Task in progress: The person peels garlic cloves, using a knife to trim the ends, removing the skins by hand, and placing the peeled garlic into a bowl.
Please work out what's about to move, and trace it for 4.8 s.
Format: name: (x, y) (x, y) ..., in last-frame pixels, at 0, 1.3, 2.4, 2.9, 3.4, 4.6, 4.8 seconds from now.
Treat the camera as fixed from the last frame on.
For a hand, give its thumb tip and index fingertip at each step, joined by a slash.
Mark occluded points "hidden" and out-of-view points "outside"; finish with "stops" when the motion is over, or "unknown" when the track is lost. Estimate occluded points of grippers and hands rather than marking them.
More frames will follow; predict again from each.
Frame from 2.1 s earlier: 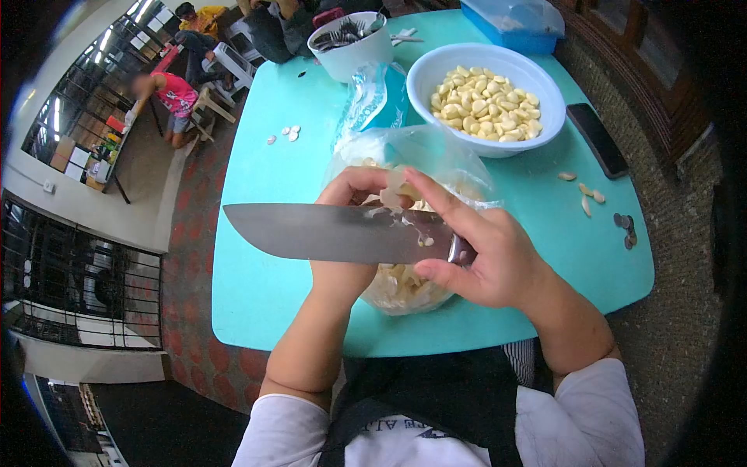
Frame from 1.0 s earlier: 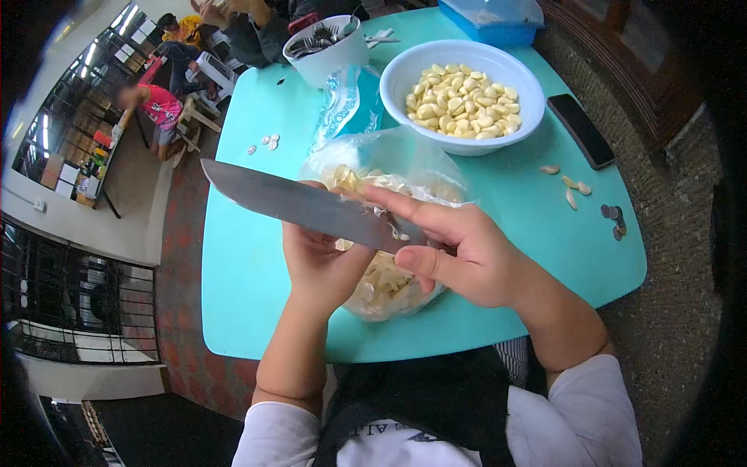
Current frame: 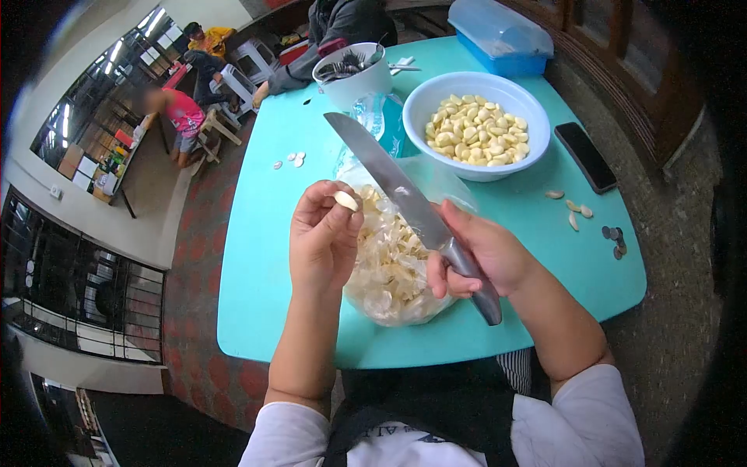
large kitchen knife: (414, 210) (439, 221) (419, 202) (513, 120) (636, 108) (384, 219) (362, 246)
garlic clove: (347, 201) (390, 206) hidden hidden hidden hidden hidden
garlic clove: (556, 195) (556, 195) (556, 195) (556, 195) hidden hidden (383, 214)
left hand: (337, 208)/(330, 188) (388, 218)/(381, 196) (379, 225)/(376, 218) (430, 199)/(427, 191) (554, 203)/(553, 198) (359, 210)/(361, 188) (372, 221)/(377, 197)
right hand: (447, 199)/(403, 204) (465, 245)/(410, 225) (443, 242)/(456, 154) (500, 178)/(564, 104) (619, 123)/(658, 112) (421, 258)/(422, 176) (398, 297)/(399, 196)

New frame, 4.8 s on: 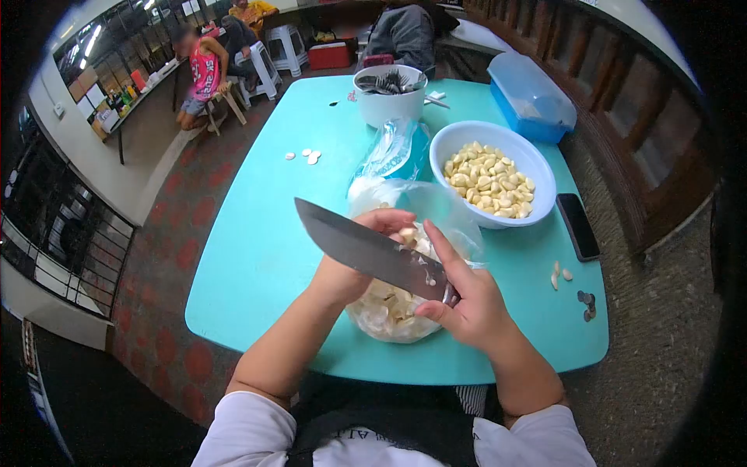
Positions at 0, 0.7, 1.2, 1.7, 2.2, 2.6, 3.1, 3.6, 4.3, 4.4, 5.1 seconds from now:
large kitchen knife: (391, 260) (374, 270) (377, 257) (412, 234) (386, 266) (404, 250) (403, 250) (447, 224) (412, 216) (411, 216) (373, 271)
garlic clove: (407, 236) (410, 255) (410, 253) (409, 262) (405, 267) (401, 272) (404, 267) (408, 261) (389, 233) (390, 235) (400, 249)
left hand: (397, 239)/(404, 219) (391, 257)/(390, 250) (391, 257)/(392, 247) (403, 263)/(403, 233) (402, 281)/(403, 253) (403, 285)/(407, 257) (397, 276)/(411, 263) (387, 270)/(393, 258) (370, 226)/(386, 230) (372, 227)/(387, 232) (384, 237)/(392, 249)
right hand: (416, 314)/(434, 224) (403, 310)/(417, 235) (405, 299)/(414, 242) (439, 279)/(417, 252) (406, 307)/(411, 247) (433, 305)/(406, 260) (441, 310)/(406, 261) (478, 275)/(421, 253) (437, 257)/(427, 225) (439, 255)/(425, 225) (408, 306)/(414, 234)

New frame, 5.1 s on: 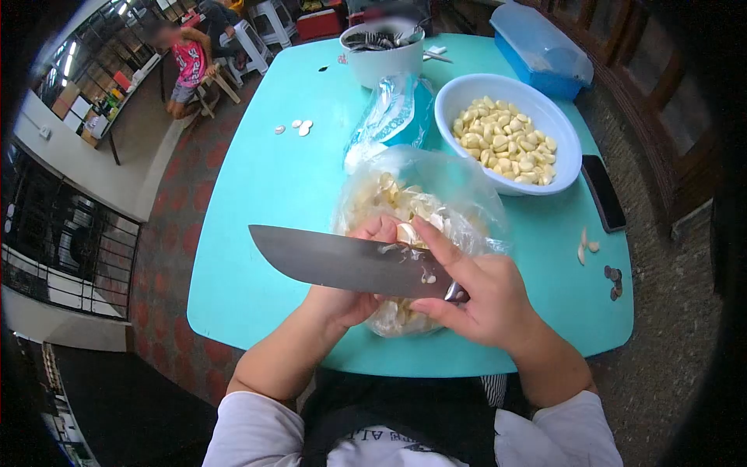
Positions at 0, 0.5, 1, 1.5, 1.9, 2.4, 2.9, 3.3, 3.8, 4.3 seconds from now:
large kitchen knife: (373, 267) (378, 262) (378, 253) (380, 243) (405, 208) (444, 218) (446, 217) (443, 220) (447, 217) (464, 211)
left hand: (387, 220)/(397, 234) (383, 226)/(392, 235) (394, 235)/(401, 237) (397, 244)/(402, 239) (387, 229)/(399, 244) (381, 223)/(405, 233) (402, 243)/(399, 221) (403, 244)/(398, 218) (405, 257)/(402, 211) (401, 242)/(407, 209)
right hand: (420, 307)/(423, 218) (419, 302)/(419, 219) (419, 299)/(427, 219) (421, 299)/(430, 225) (451, 280)/(423, 245) (484, 238)/(454, 279) (482, 232)/(445, 268) (481, 245)/(441, 274) (486, 238)/(441, 267) (499, 230)/(458, 263)

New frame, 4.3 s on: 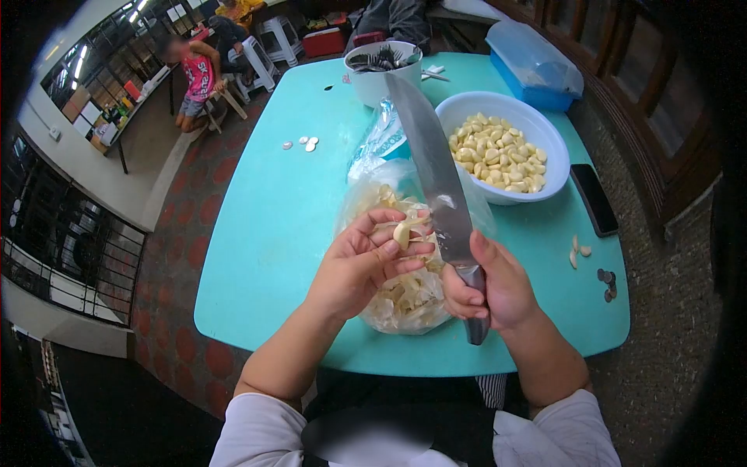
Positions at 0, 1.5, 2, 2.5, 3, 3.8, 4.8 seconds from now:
large kitchen knife: (448, 210) (540, 165) (635, 159) (630, 166) (627, 156) (488, 187) (420, 215)
small handful of garlic cloves: (578, 251) (578, 251) (578, 251) hidden hidden (430, 231) (423, 272)
left hand: (396, 241)/(401, 213) (467, 215)/(475, 214) (555, 188)/(560, 177) (577, 262)/(584, 253) (560, 230)/(556, 229) (419, 196)/(451, 203) (414, 250)/(434, 227)
right hand: (479, 225)/(445, 257) (556, 184)/(521, 156) (623, 196)/(652, 159) (624, 217)/(643, 160) (627, 217)/(634, 154) (491, 234)/(501, 173) (423, 298)/(436, 207)

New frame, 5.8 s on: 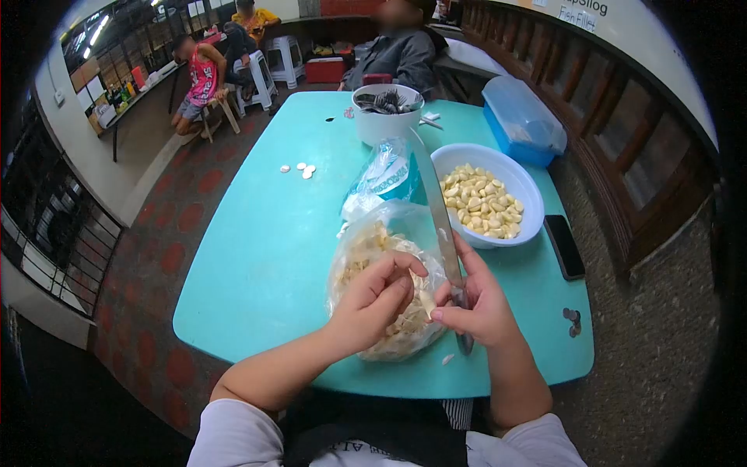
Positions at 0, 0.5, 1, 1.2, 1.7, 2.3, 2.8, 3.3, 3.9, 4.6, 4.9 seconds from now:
large kitchen knife: (445, 239) (445, 236) (394, 271) (384, 274) (392, 269) (432, 251) (399, 259) (408, 257) (474, 228) (391, 272) (385, 276)
small handful of garlic cloves: (425, 302) (423, 300) (412, 258) (412, 261) (409, 263) (404, 266) (391, 265) (379, 264) (396, 256) (412, 255) (412, 257)
left hand: (408, 276)/(421, 281) (432, 303)/(438, 291) (400, 264)/(411, 251) (396, 264)/(410, 255) (403, 268)/(410, 260) (397, 256)/(404, 250) (390, 257)/(391, 246) (399, 263)/(401, 247) (395, 263)/(387, 253) (399, 268)/(408, 264) (394, 265)/(410, 266)
right hand: (435, 316)/(446, 233) (436, 310)/(452, 228) (415, 314)/(435, 243) (411, 315)/(428, 245) (417, 309)/(427, 248) (466, 277)/(421, 286) (422, 301)/(413, 262) (432, 300)/(414, 261) (489, 249)/(452, 233) (419, 315)/(430, 249) (413, 315)/(428, 248)

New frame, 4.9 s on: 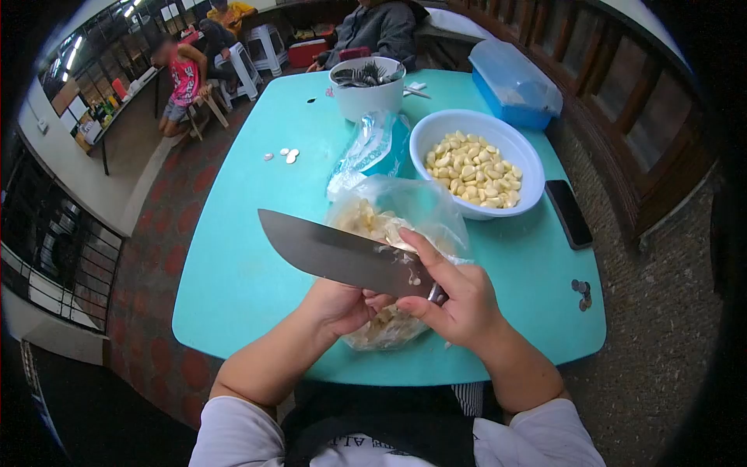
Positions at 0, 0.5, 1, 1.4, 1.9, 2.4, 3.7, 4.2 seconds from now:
large kitchen knife: (364, 263) (367, 250) (389, 235) (401, 231) (439, 209) (393, 223) (385, 235) (396, 227)
small handful of garlic cloves: (398, 237) (395, 247) (391, 258) (395, 256) (391, 243) (384, 229) hidden (370, 243)
left hand: (378, 248)/(396, 248) (390, 257)/(398, 257) (387, 243)/(396, 241) (394, 255)/(405, 249) (379, 238)/(394, 235) (375, 229)/(389, 220) (376, 230)/(387, 218) (383, 231)/(392, 221)
right hand: (400, 304)/(410, 227) (401, 297)/(412, 230) (421, 287)/(398, 245) (424, 278)/(409, 236) (460, 245)/(421, 219) (419, 265)/(402, 226) (412, 276)/(398, 237) (418, 261)/(401, 228)

